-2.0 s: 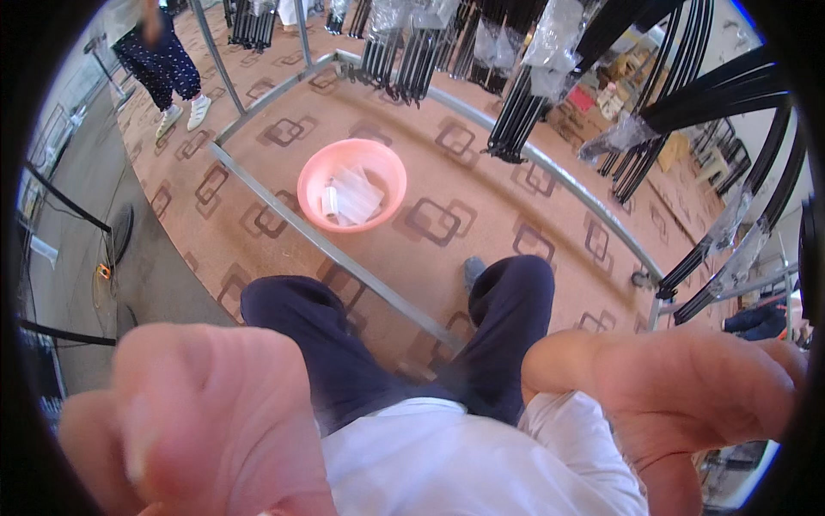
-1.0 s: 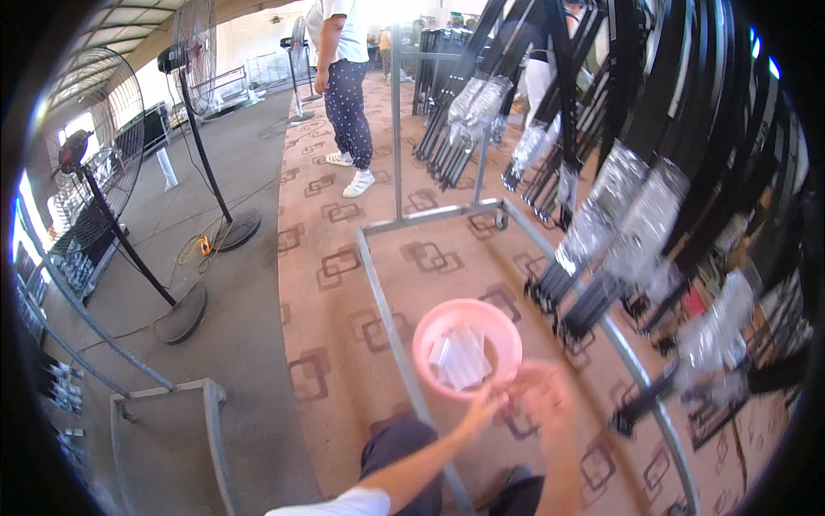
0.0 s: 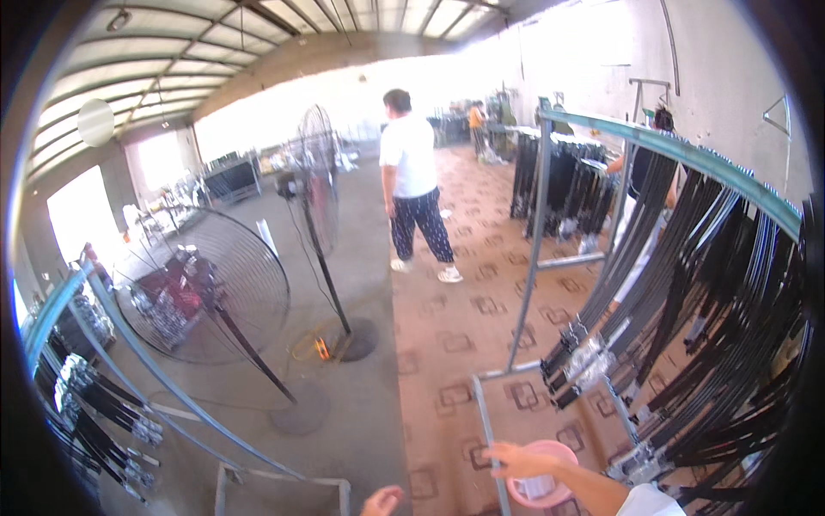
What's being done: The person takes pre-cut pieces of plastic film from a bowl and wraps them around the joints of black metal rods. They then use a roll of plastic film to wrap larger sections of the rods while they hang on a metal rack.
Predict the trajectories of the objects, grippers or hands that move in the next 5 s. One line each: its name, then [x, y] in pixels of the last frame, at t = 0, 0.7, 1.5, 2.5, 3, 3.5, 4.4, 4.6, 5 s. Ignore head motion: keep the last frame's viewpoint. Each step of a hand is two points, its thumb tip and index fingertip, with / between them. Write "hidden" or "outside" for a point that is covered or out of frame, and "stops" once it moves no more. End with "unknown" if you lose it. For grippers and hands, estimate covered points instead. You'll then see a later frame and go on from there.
white foam wrapping sheet: [536, 485] [536, 485] [536, 485] [536, 485] [536, 485] [536, 485] [544, 483] [542, 482] [545, 458]
bundle of black riveted metal rods: hidden hidden hidden [599, 322] [610, 320] [592, 322] [560, 350] [569, 340] [582, 352]
slim bundle of black riveted metal rods: hidden hidden hidden [594, 310] [604, 308] [589, 310] [557, 337] [559, 322] [574, 339]
left hand: [388, 493]/[388, 481] [354, 433]/[346, 427] [441, 253]/[445, 257] [529, 304]/[536, 308] [589, 323]/[596, 313] [580, 324]/[586, 327] [552, 330]/[576, 337] [559, 325]/[576, 327] [563, 348]/[576, 348]
right hand: [490, 466]/[483, 448] [503, 355]/[497, 353] [527, 277]/[531, 273] [586, 348]/[597, 349] [593, 332]/[597, 337] [575, 327]/[580, 335] [543, 467]/[551, 466] [548, 467]/[553, 464] [548, 456]/[550, 454]

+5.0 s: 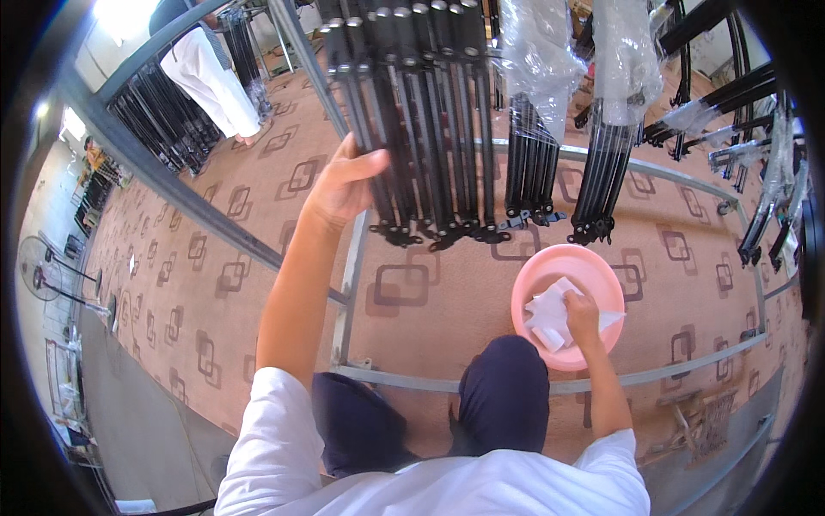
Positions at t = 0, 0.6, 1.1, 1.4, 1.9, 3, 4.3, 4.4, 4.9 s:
white foam wrapping sheet: [562, 310] [533, 206] [505, 213] [490, 187] [599, 188] [565, 205] [498, 192] [497, 190] [486, 152]
bundle of black riveted metal rods: [445, 90] outside [434, 15] [366, 15] [495, 6] outside outside outside [398, 4]
slim bundle of black riveted metal rods: [374, 97] [377, 18] [273, 61] [288, 56] [232, 69] [199, 65] stops
left hand: [378, 152]/[402, 119] [422, 147]/[431, 115] [341, 163]/[344, 127] [353, 152]/[347, 128] [296, 163]/[288, 140] [366, 164]/[358, 106] [388, 85]/[424, 84] [376, 80]/[412, 77] [355, 59]/[376, 65]
right hand: [567, 305]/[565, 299] [525, 135]/[527, 121] [513, 137]/[513, 136] [411, 101]/[416, 115] [507, 107]/[492, 108] [426, 115]/[436, 136] [503, 104]/[510, 100] [488, 88]/[492, 86] [449, 24]/[448, 28]

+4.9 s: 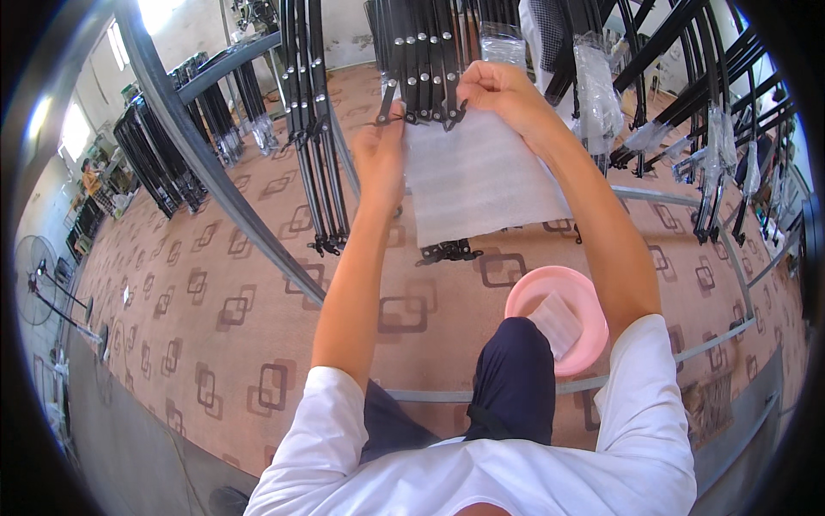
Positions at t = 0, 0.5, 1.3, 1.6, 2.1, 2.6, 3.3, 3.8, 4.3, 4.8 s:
white foam wrapping sheet: [482, 178] [510, 128] [498, 116] [498, 117] [499, 122] [481, 131] [478, 133] [441, 122] [416, 124] [409, 128]
bundle of black riveted metal rods: [425, 75] [435, 59] [431, 60] [434, 68] [434, 67] [428, 64] [428, 66] [415, 60] [403, 61] [400, 58]
left hand: [396, 112]/[408, 117] [387, 74]/[405, 74] [389, 60]/[408, 63] [402, 69]/[396, 71] [399, 68]/[397, 79] [391, 64]/[392, 75] [386, 49]/[403, 71] [374, 53]/[385, 75] [364, 54]/[356, 65] [363, 51]/[345, 55]
right hand: [459, 91]/[458, 94] [472, 61]/[491, 67] [483, 40]/[484, 39] [476, 48]/[477, 45] [470, 46]/[452, 34] [411, 84]/[394, 83] [490, 65]/[461, 31] [457, 28]/[448, 24] [426, 5]/[390, 22] [387, 70]/[383, 52]

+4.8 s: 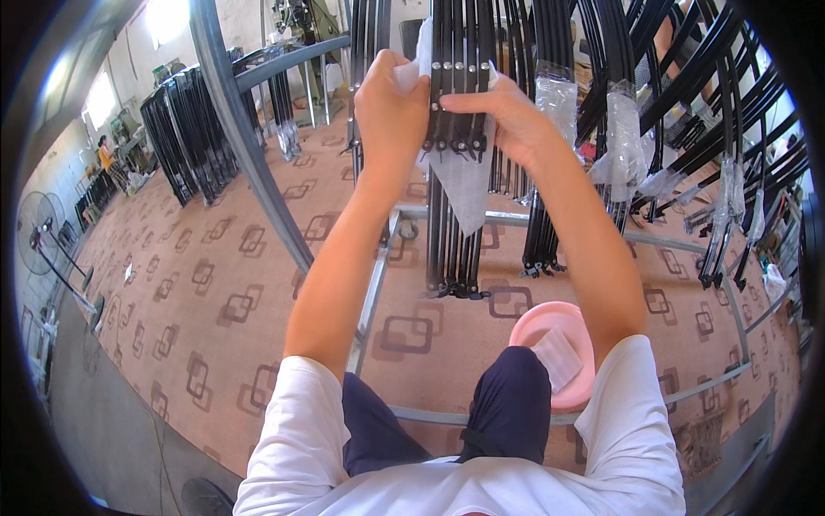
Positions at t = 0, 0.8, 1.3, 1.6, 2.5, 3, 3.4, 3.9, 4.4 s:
white foam wrapping sheet: [459, 155] [448, 148] [469, 89] [461, 105] [456, 131] [472, 144] [485, 154] [501, 167] [485, 109]
roll of clear plastic film: hidden hidden hidden hidden hidden [543, 354] [537, 368] [598, 273] [535, 89]
bundle of black riveted metal rods: [460, 88] [460, 92] [474, 124] [468, 129] [451, 177] [467, 179] [481, 182] [498, 185] [483, 109]
left hand: [426, 75]/[408, 75] [424, 102]/[406, 104] [524, 144]/[516, 131] [496, 166]/[504, 157] [489, 144]/[472, 122] unknown
right hand: [448, 97]/[445, 79] [440, 104]/[440, 93] [473, 104]/[454, 90] [494, 125]/[470, 108] [468, 144]/[472, 118] [535, 362]/[535, 361] [535, 377]/[548, 367] [622, 287]/[571, 237] [562, 80]/[516, 80]

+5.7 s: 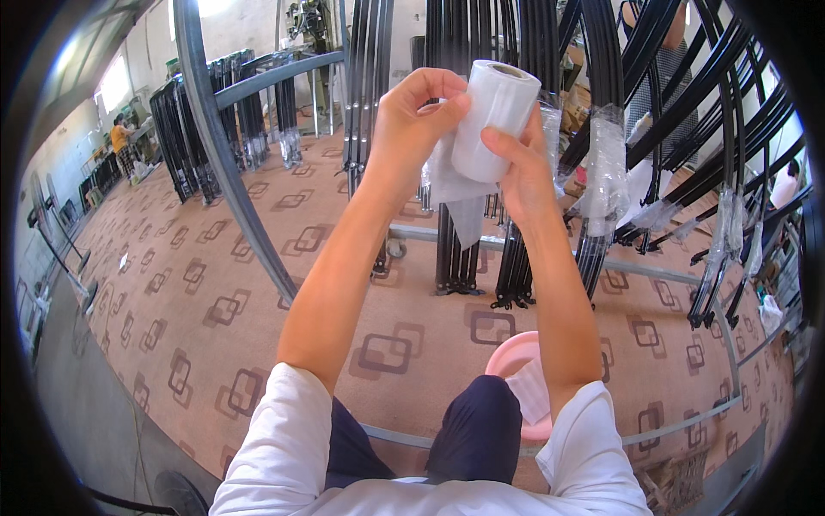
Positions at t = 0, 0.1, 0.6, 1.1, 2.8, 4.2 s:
white foam wrapping sheet: [455, 178] [455, 179] [461, 181] [465, 186] [483, 182] [492, 204]
roll of clear plastic film: [494, 121] [494, 120] [506, 123] [505, 123] [521, 128] [482, 139]
bundle of black riveted metal rods: [459, 148] [459, 149] [465, 148] [465, 154] [486, 162] [484, 168]
left hand: [468, 99]/[463, 93] [466, 99]/[462, 94] [468, 89]/[471, 100] [477, 103]/[476, 100] [487, 114]/[483, 124] [467, 123]/[469, 119]
right hand: [485, 133]/[503, 91] [483, 135]/[505, 91] [495, 133]/[511, 93] [498, 132]/[513, 92] [519, 116]/[510, 111] [484, 119]/[481, 120]

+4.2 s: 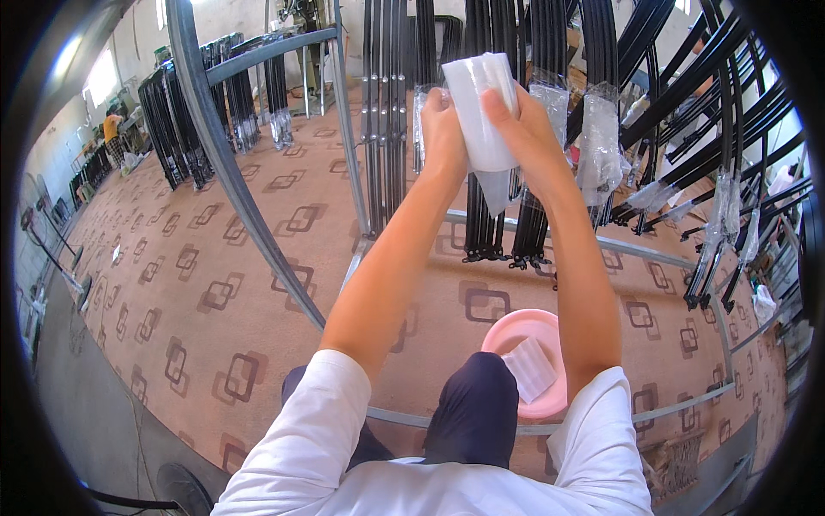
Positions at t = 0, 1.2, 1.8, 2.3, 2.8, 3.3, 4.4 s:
white foam wrapping sheet: [492, 178] [461, 133] [445, 116] [434, 139] [432, 141] [433, 140] [413, 127]
roll of clear plastic film: [485, 111] [532, 164] [508, 159] [504, 154] [507, 138] [508, 134] [468, 65]
bundle of black riveted metal rods: [485, 142] [465, 131] [445, 130] [436, 133] [434, 130] [432, 126] [410, 118]
left hand: [468, 96]/[470, 93] [466, 124]/[446, 104] [434, 146]/[445, 122] [418, 126]/[428, 110] [418, 81]/[408, 85] [418, 67]/[399, 69] [380, 69]/[404, 85]
right hand: [487, 91]/[483, 93] [563, 151]/[524, 113] [535, 146]/[496, 107] [515, 152]/[481, 101] [516, 125]/[484, 93] [526, 118]/[487, 95] [444, 46]/[465, 57]

